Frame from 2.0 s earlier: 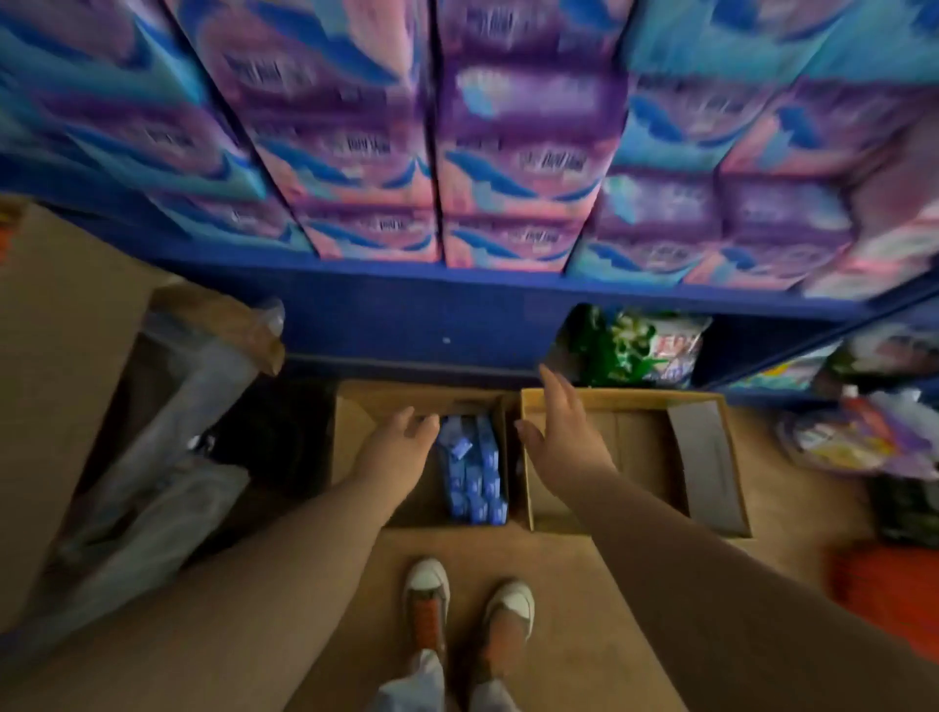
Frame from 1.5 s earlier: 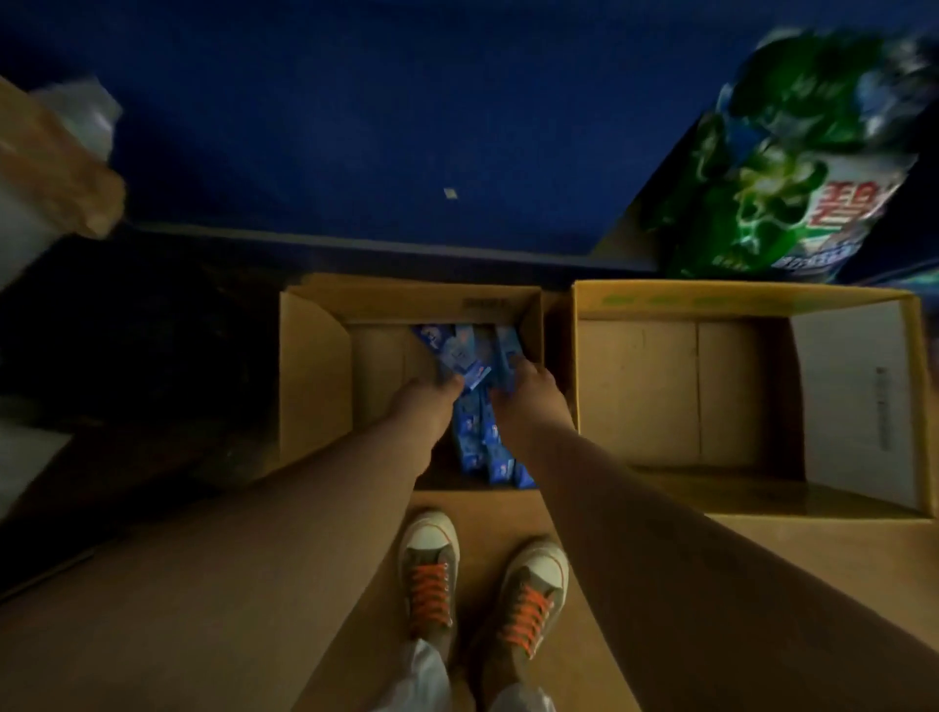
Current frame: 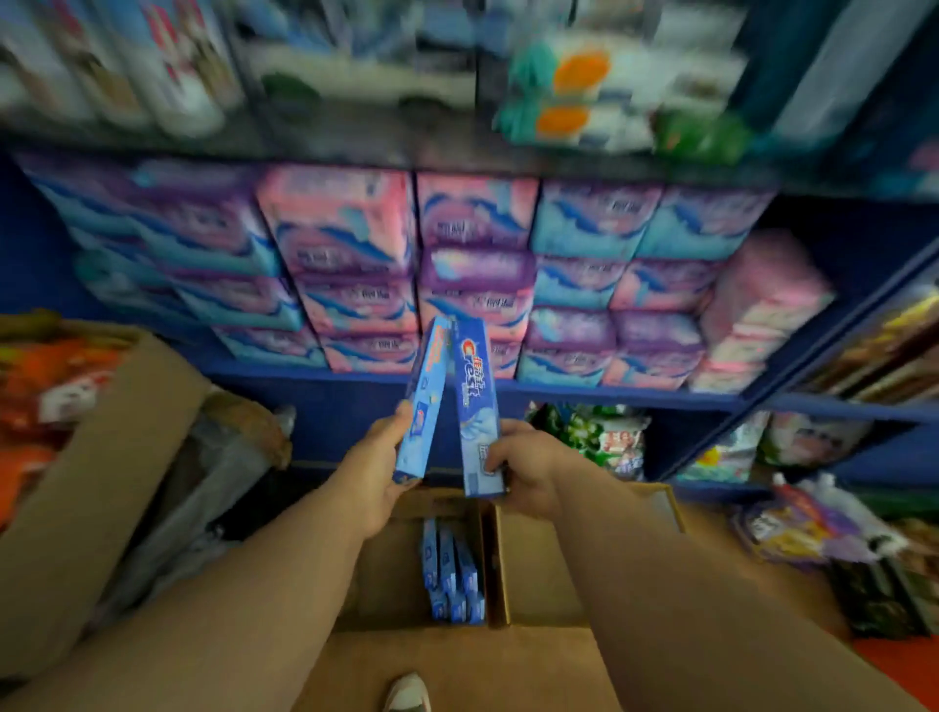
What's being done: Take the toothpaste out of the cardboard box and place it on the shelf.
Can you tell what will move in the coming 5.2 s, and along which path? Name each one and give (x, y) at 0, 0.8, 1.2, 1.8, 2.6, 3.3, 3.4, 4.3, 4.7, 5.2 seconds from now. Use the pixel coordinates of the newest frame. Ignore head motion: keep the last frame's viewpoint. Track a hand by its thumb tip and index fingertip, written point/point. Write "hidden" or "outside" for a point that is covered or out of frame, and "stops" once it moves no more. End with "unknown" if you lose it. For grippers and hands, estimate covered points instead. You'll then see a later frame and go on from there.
blue Crest toothpaste box: (424, 399) hidden hidden hidden hidden outside outside outside stops
blue Crest toothpaste box: (475, 404) hidden outside outside outside hidden hidden hidden hidden hidden

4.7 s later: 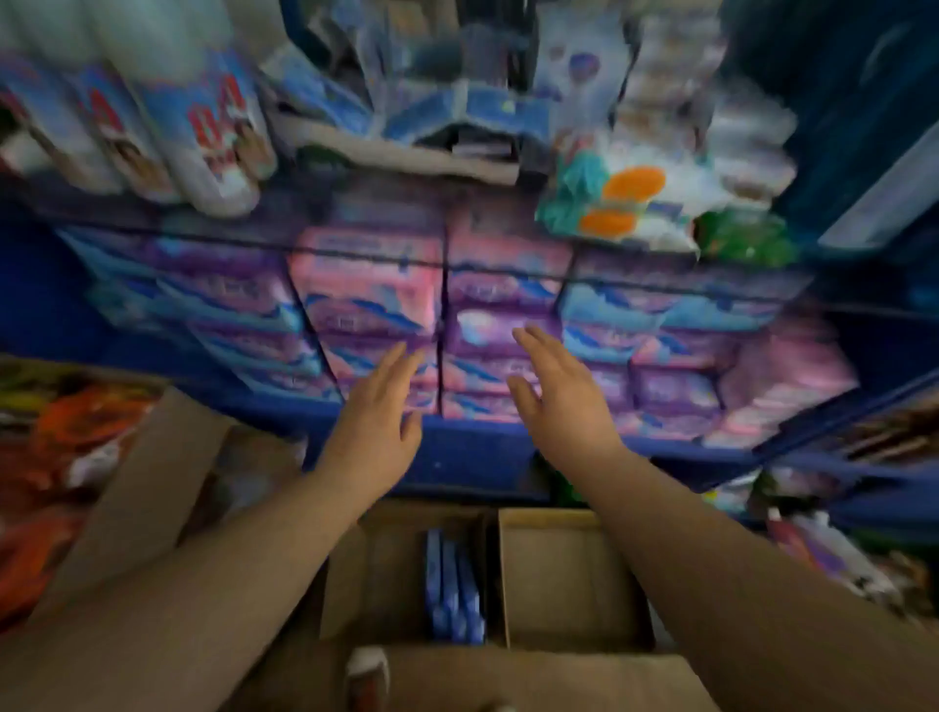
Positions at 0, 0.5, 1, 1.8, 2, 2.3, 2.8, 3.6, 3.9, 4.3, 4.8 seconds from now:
blue Crest toothpaste box: (433, 567) (433, 567) (434, 561) (424, 494) (411, 463) (370, 309) hidden hidden hidden hidden outside
blue Crest toothpaste box: (450, 574) (450, 574) (448, 556) (454, 538) (458, 498) (475, 336) hidden outside hidden hidden hidden
left hand: (417, 420)/(414, 366) (418, 572)/(404, 568) (437, 575)/(433, 584) (418, 548)/(425, 527) (416, 534)/(418, 484) (344, 374)/(377, 369) unknown
right hand: (511, 388)/(517, 346) (449, 576)/(459, 546) (440, 592)/(451, 554) (463, 556)/(455, 530) (475, 537)/(456, 504) (505, 440)/(481, 353) unknown

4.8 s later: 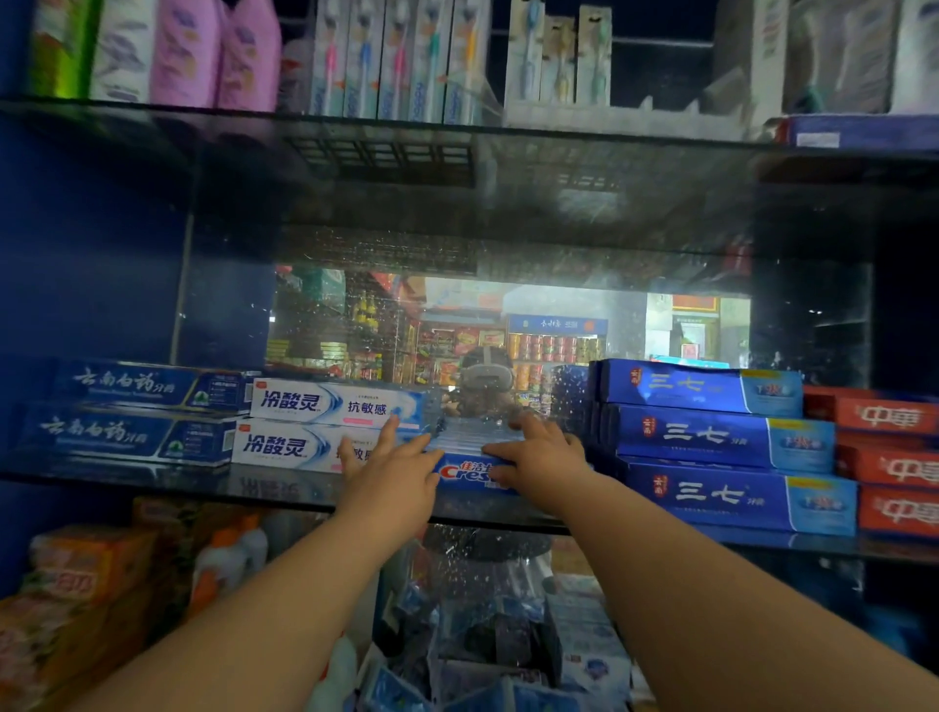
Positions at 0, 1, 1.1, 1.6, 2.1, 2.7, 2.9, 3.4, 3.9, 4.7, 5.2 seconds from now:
blue Crest toothpaste box: (481, 470) (501, 477) stops
blue Crest toothpaste box: outside outside outside outside outside outside outside outside outside (365, 387) (375, 389)
blue Crest toothpaste box: outside outside outside outside outside outside outside outside outside (498, 391) (480, 430)
left hand: (435, 461)/(444, 436) (466, 577)/(470, 519) (475, 671)/(483, 600) outside outside unknown
right hand: (490, 467)/(483, 443) (523, 576)/(511, 518) (543, 669)/(531, 597) outside outside outside outside outside outside (543, 405)/(530, 376) (532, 429)/(505, 414)

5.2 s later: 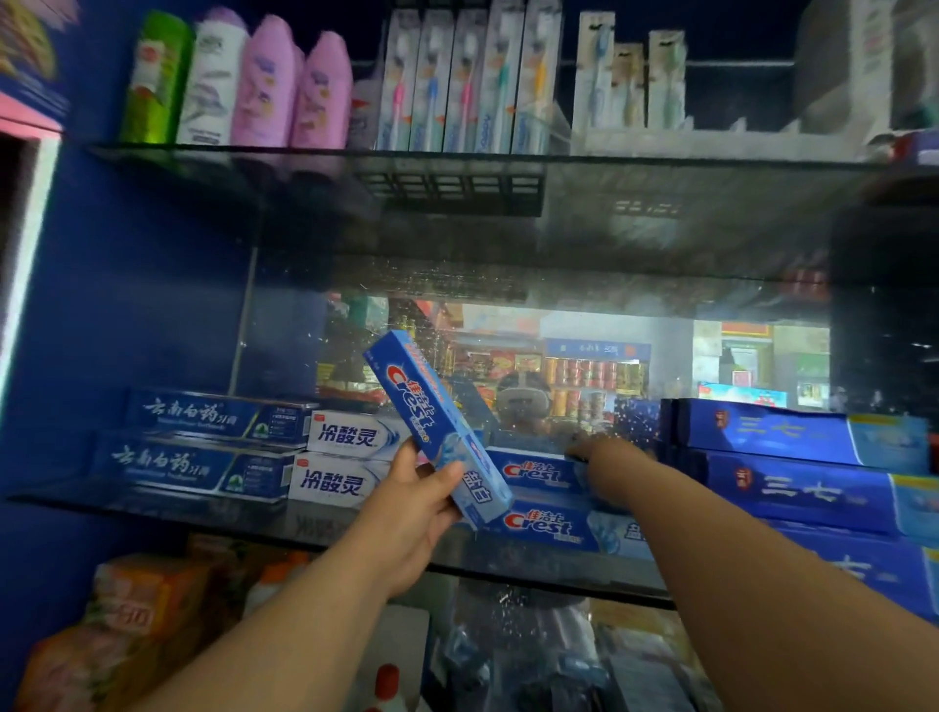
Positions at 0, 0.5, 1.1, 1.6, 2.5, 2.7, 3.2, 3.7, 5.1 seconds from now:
blue Crest toothpaste box: (439, 429) (495, 408) (545, 468) (549, 471) (558, 460) (552, 473) (547, 475) (566, 479) hidden
blue Crest toothpaste box: (543, 473) (594, 479) hidden hidden hidden hidden hidden hidden hidden
left hand: (461, 464)/(454, 427) (526, 441)/(505, 408) (534, 504)/(518, 502) (529, 506)/(516, 516) (524, 502)/(520, 504) (525, 505)/(519, 507) (523, 506)/(516, 491) (528, 505)/(521, 487) unknown
right hand: (600, 473)/(567, 454) (491, 389)/(487, 364) (551, 464)/(542, 448) (563, 458)/(536, 445) (569, 472)/(549, 432) (565, 483)/(541, 444) (573, 470)/(531, 447) (578, 502)/(536, 451) unknown

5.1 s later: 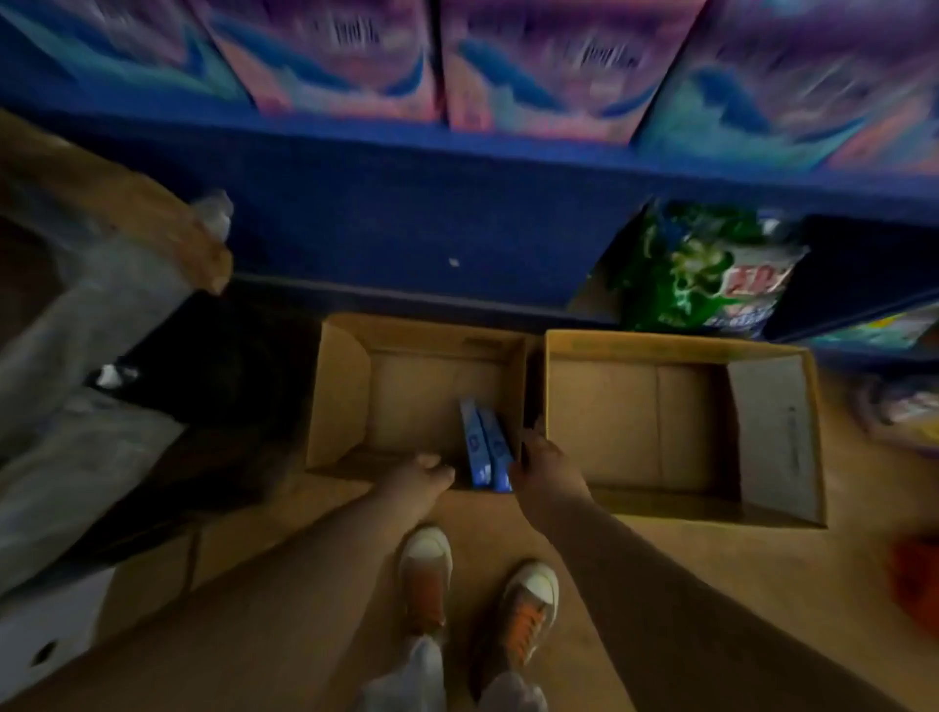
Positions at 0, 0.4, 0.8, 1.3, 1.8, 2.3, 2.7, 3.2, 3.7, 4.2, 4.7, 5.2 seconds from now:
blue Crest toothpaste box: (474, 442) (474, 442) (474, 434) (476, 437) (412, 326) hidden hidden hidden hidden hidden hidden hidden
blue Crest toothpaste box: (496, 448) (496, 448) (496, 434) (498, 435) (506, 355) hidden hidden hidden hidden hidden hidden hidden
left hand: (453, 466)/(437, 455) (472, 458)/(461, 453) (484, 450)/(483, 460) (479, 446)/(488, 460) (410, 356)/(417, 370) unknown
right hand: (514, 457)/(516, 424) (498, 481)/(511, 453) (497, 479)/(514, 441) (502, 461)/(505, 441) (537, 385)/(542, 348) unknown

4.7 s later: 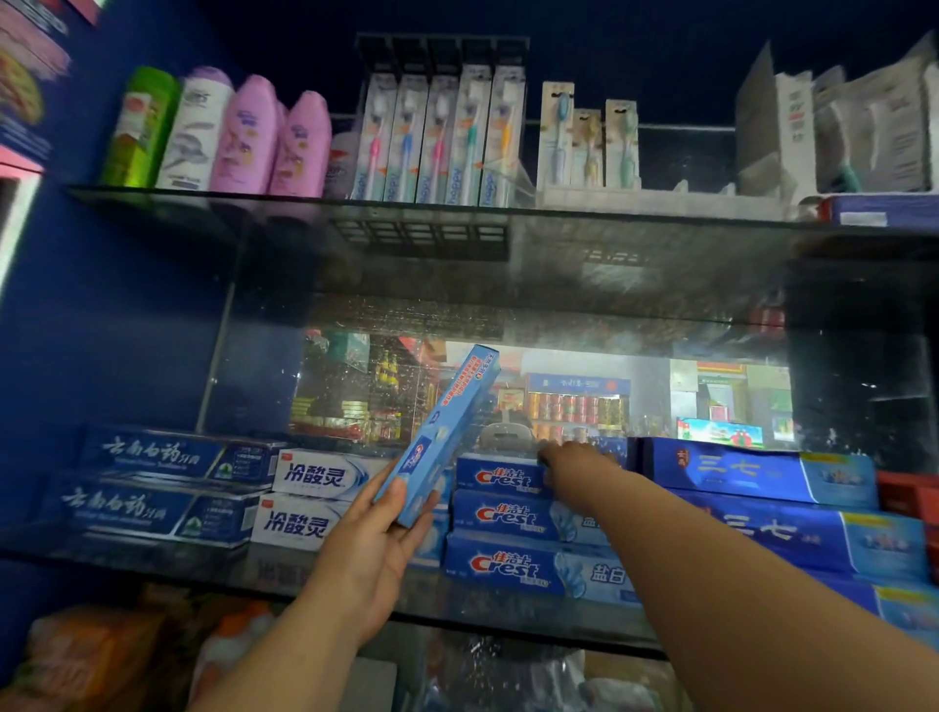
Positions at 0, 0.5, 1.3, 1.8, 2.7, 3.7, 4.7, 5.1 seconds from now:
blue Crest toothpaste box: (442, 435) (450, 437) (516, 452) (511, 478) (534, 481) stops
blue Crest toothpaste box: (521, 476) (522, 476) (476, 472) hidden hidden hidden hidden hidden
left hand: (406, 484)/(409, 463) (417, 475)/(415, 464) (466, 518)/(464, 484) (486, 546)/(493, 529) (536, 579)/(486, 509) (538, 590)/(499, 515) (545, 595)/(500, 529) (542, 597)/(502, 522)
right hand: (554, 468)/(543, 452) (548, 455)/(537, 427) (519, 432)/(515, 420) (508, 485)/(494, 445) (552, 534)/(550, 482) (593, 528)/(603, 482) (575, 539)/(598, 486) (561, 542)/(575, 541)

